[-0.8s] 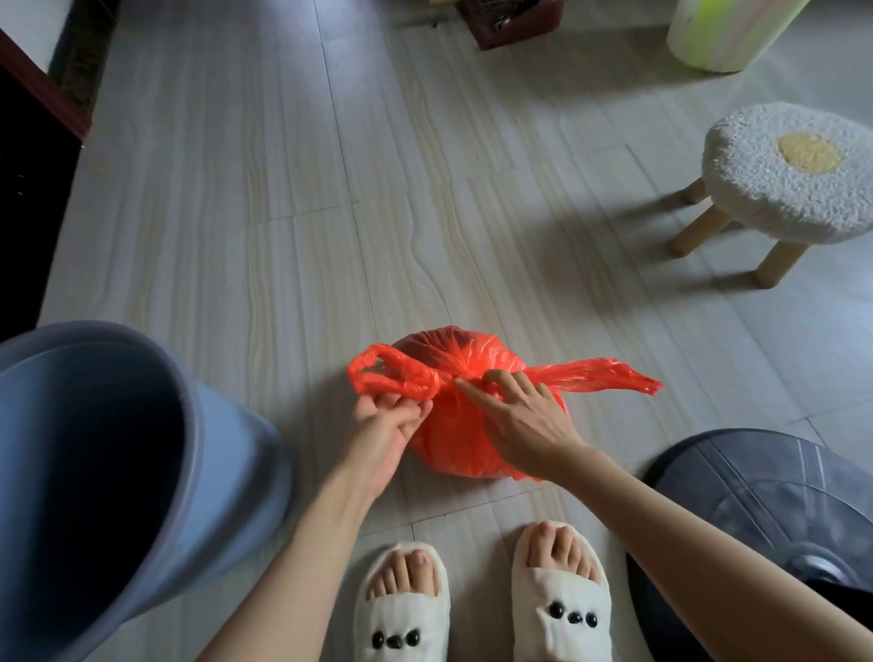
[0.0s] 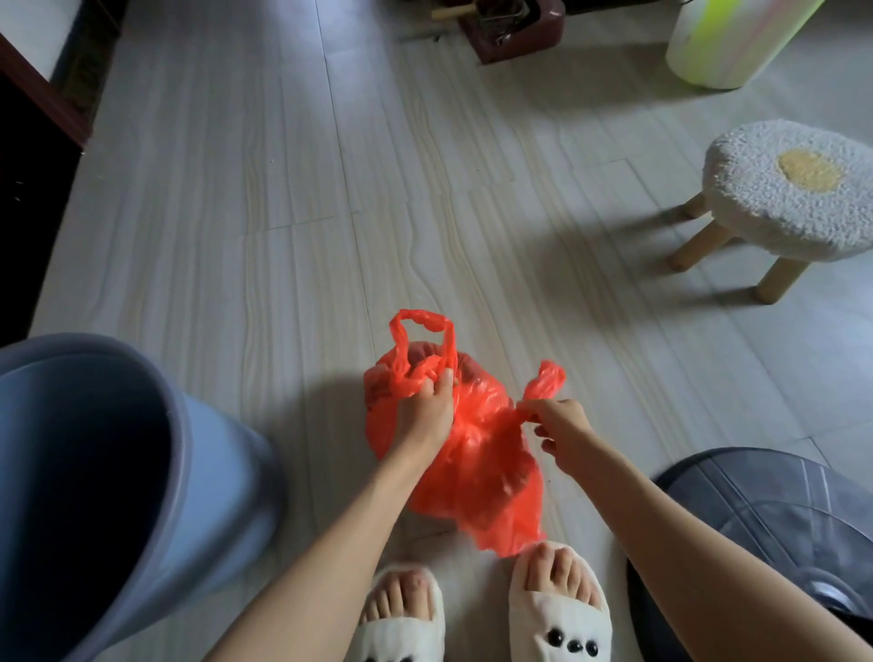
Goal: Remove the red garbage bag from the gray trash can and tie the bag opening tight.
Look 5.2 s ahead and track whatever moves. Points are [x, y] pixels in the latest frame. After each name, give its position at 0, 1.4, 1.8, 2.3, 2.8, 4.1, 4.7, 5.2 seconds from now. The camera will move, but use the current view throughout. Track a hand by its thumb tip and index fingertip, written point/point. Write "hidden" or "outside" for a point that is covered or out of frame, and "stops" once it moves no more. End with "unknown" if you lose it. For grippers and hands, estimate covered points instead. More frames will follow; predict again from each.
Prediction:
red plastic garbage bag: [464, 440] [463, 456] [468, 414] [450, 404] [437, 454] [450, 429] [454, 446] [450, 433]
left hand: [446, 364]/[460, 389] [443, 402]/[459, 391] [442, 389]/[448, 379] [431, 393]/[424, 384] [401, 398]/[414, 375] [428, 384]/[415, 394] [410, 409]/[390, 435] [396, 398]/[389, 388]
right hand: [516, 409]/[523, 414] [556, 355]/[554, 351] [508, 439]/[506, 464] [595, 352]/[590, 333] [451, 427]/[453, 427] [504, 402]/[474, 373] [546, 422]/[532, 411] [475, 426]/[460, 398]

